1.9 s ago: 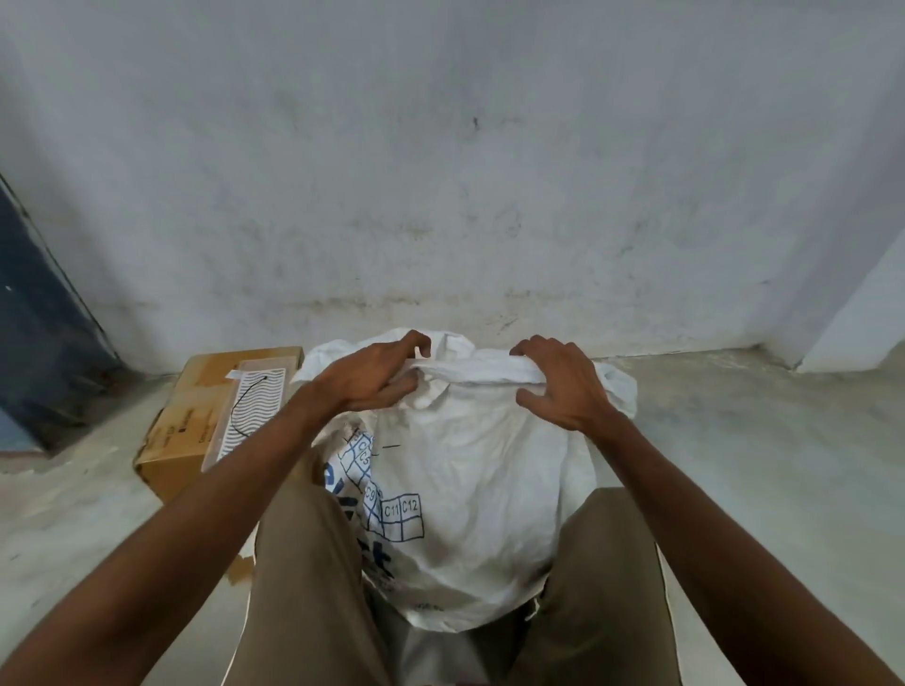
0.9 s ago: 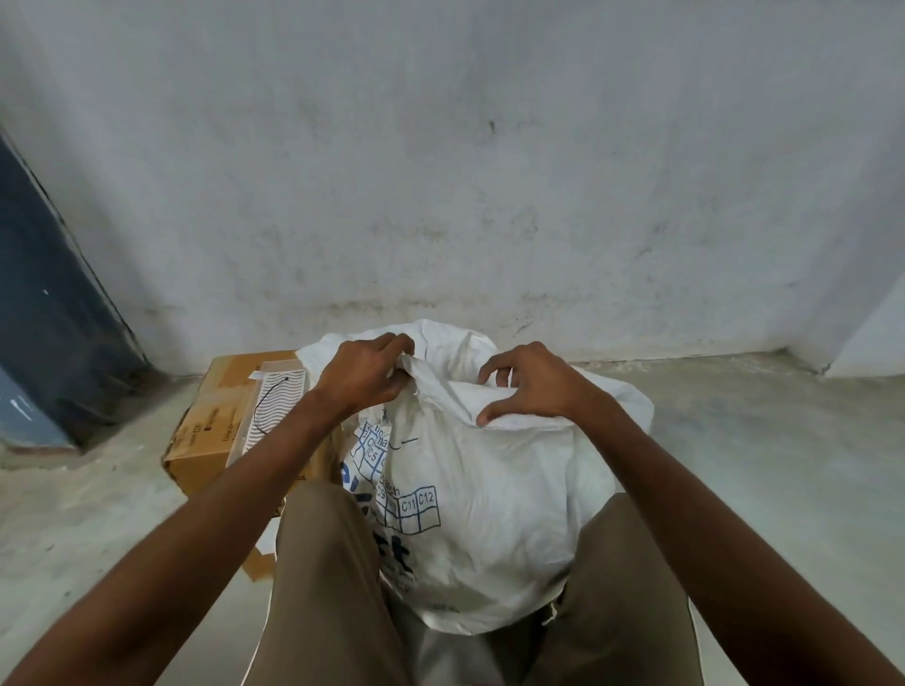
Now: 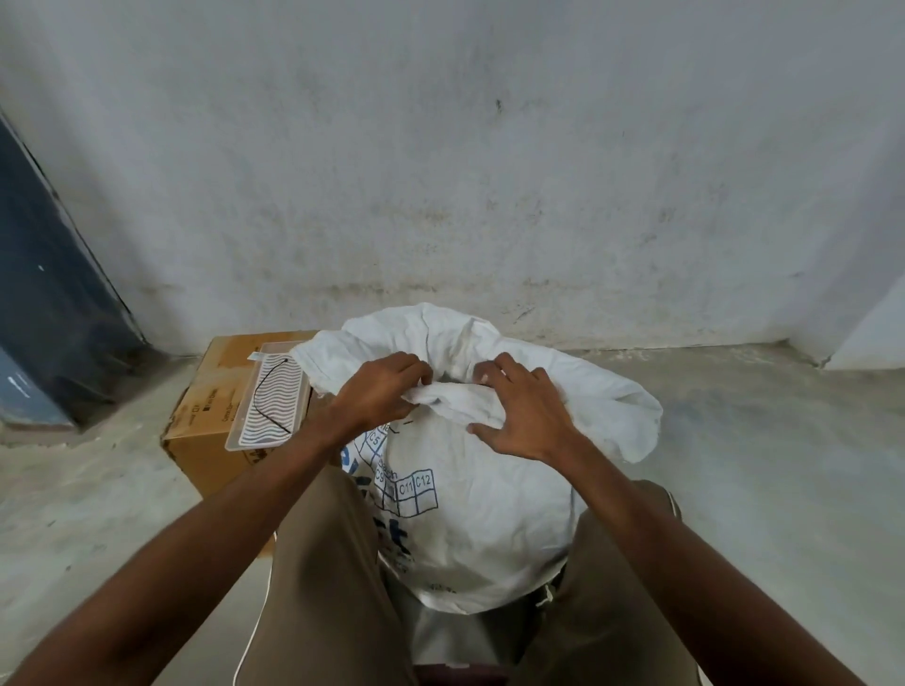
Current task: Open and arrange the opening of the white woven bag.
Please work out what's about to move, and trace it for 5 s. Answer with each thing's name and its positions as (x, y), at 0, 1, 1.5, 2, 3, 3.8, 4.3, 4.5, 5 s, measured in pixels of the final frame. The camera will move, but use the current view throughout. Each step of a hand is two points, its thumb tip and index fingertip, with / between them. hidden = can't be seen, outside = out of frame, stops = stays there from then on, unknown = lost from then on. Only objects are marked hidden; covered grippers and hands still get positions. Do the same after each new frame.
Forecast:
white woven sack: (478, 453) (478, 451) (485, 447) (487, 440) (490, 437) stops
left hand: (416, 402)/(423, 383) (397, 406)/(408, 390) (370, 397)/(371, 386) (344, 386)/(364, 384) (358, 359)/(374, 386) (373, 384)/(361, 397) (347, 371)/(357, 380) (364, 379)/(364, 379) (327, 380)/(328, 386)
right hand: (474, 430)/(481, 382) (425, 427)/(433, 396) (433, 442)/(421, 407) (393, 442)/(403, 420) (368, 451)/(384, 436) (403, 449)/(402, 434) (383, 417)/(390, 405) (390, 390)/(374, 347) (367, 385)/(345, 344)

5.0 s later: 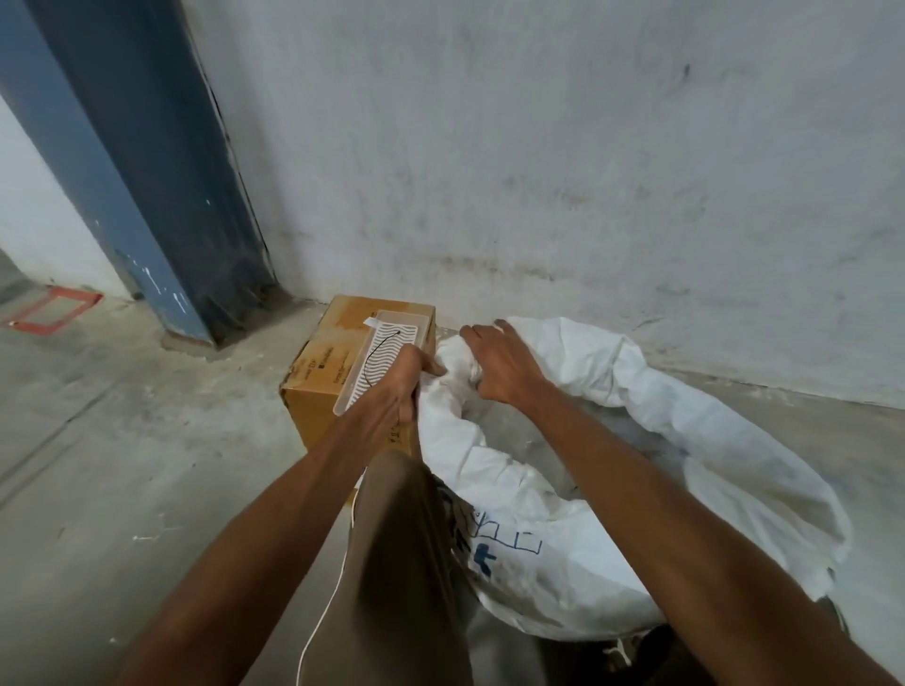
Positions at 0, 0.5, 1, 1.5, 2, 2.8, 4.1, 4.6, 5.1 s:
white woven sack: (615, 478) (616, 485) (613, 490) (621, 484) (608, 490) (590, 489) (598, 484) (590, 486) (588, 485)
left hand: (443, 372)/(440, 375) (483, 399)/(462, 373) (476, 418)/(459, 365) (490, 393)/(498, 374) (525, 390)/(521, 355) (558, 378)/(556, 357) (577, 391)/(593, 357) (570, 388)/(577, 372) (608, 394)/(608, 378)
right hand: (480, 384)/(466, 335) (500, 414)/(490, 381) (526, 383)/(522, 365) (566, 390)/(556, 355) (570, 393)/(562, 366) (598, 400)/(592, 368) (634, 405)/(631, 386) (630, 414)/(639, 394) (644, 423)/(656, 372)

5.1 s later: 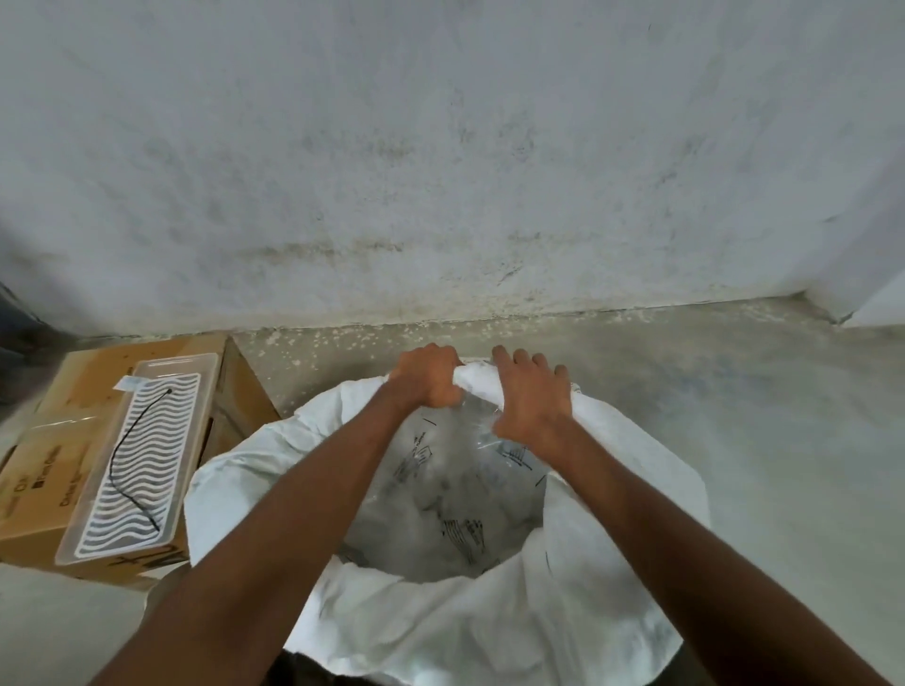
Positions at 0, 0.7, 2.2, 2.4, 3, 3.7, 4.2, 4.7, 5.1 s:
white woven sack: (452, 523) (431, 534) (429, 528) (421, 535) (422, 556) (440, 654) (421, 678) outside (410, 682)
left hand: (456, 401)/(455, 378) (492, 409)/(491, 381) (543, 454)/(585, 431) (553, 458)/(558, 440) (568, 471)/(578, 463) outside/(564, 552) (492, 598)/(504, 541) (479, 671)/(497, 595) (418, 619)/(443, 621)
right hand: (500, 428)/(502, 362) (533, 441)/(544, 386) (584, 494)/(589, 484) (570, 487)/(568, 482) (568, 514)/(564, 511) (660, 522)/(643, 551) (597, 551)/(632, 523) (610, 619)/(595, 611) outside/(521, 588)

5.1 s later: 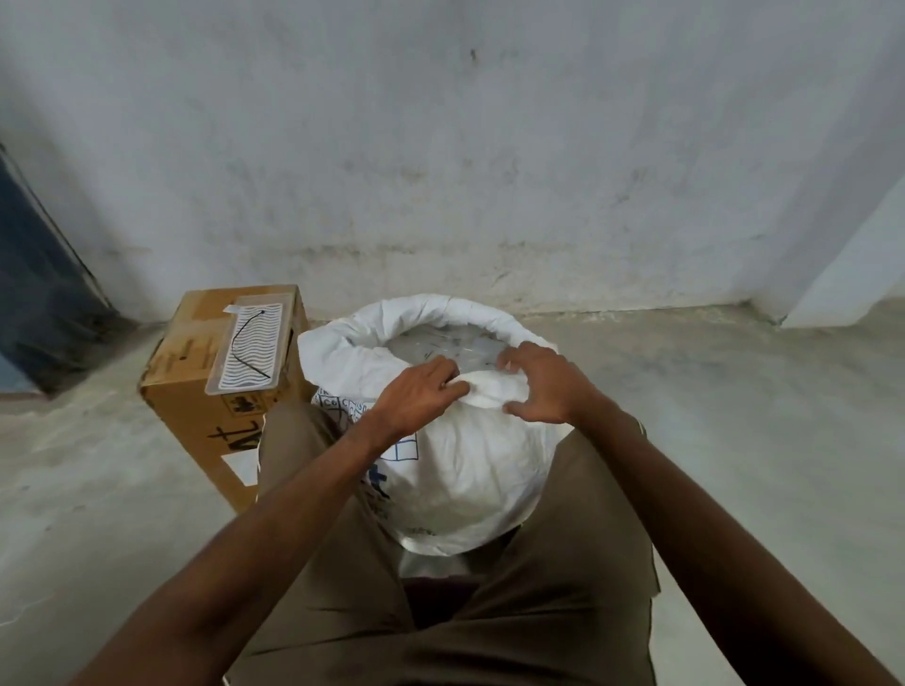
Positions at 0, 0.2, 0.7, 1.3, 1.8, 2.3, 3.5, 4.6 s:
left hand: (443, 389)/(457, 383) (451, 389)/(460, 394) (457, 429)/(473, 367) (434, 429)/(456, 414) (419, 426)/(421, 409) (429, 447)/(439, 409) (522, 412)/(513, 385) (438, 438)/(447, 422)
right hand: (504, 409)/(501, 368) (487, 429)/(483, 381) (527, 405)/(502, 380) (489, 440)/(488, 408) (524, 446)/(500, 427) (505, 435)/(485, 416) (539, 395)/(528, 393) (500, 450)/(491, 393)

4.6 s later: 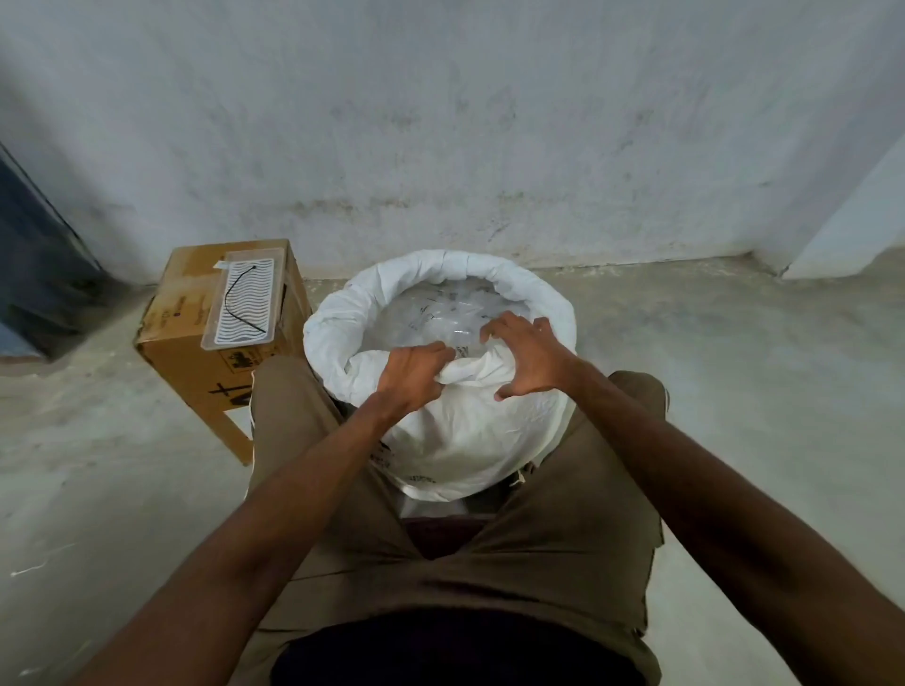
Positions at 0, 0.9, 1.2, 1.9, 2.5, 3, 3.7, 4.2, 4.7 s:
white woven sack: (444, 371) (446, 364) (444, 360) (442, 350) (445, 349) (441, 344) stops
left hand: (435, 387)/(444, 372) (389, 399)/(397, 384) (401, 403)/(407, 363) (372, 368)/(375, 373) (354, 405)/(371, 369) (360, 363)/(366, 361) (326, 344)/(332, 354) (336, 325)/(314, 346) (328, 336)/(331, 350)
right hand: (496, 397)/(487, 342) (421, 405)/(429, 370) (437, 389)/(434, 376) (382, 405)/(402, 368) (414, 416)/(404, 396) (369, 396)/(392, 369) (359, 411)/(380, 371) (378, 394)/(373, 370) (377, 392)/(381, 366)

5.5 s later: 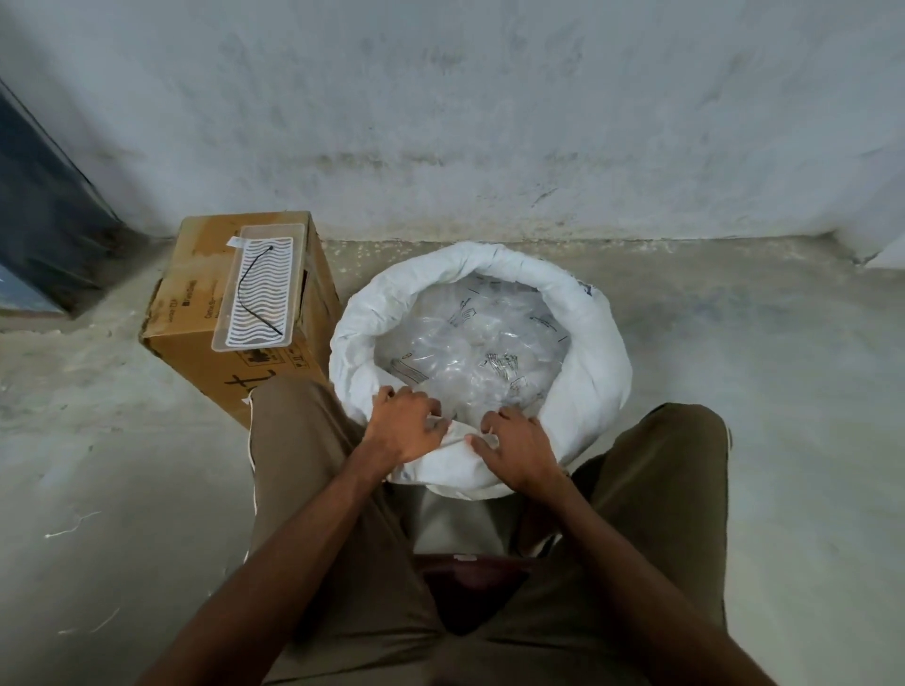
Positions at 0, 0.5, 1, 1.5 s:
left hand: (447, 418)/(436, 416) (449, 322)/(444, 281) (432, 276)/(437, 234) (433, 279)/(440, 239)
right hand: (473, 436)/(487, 434) (515, 323)/(530, 297) (554, 297)/(553, 252) (549, 296)/(553, 254)

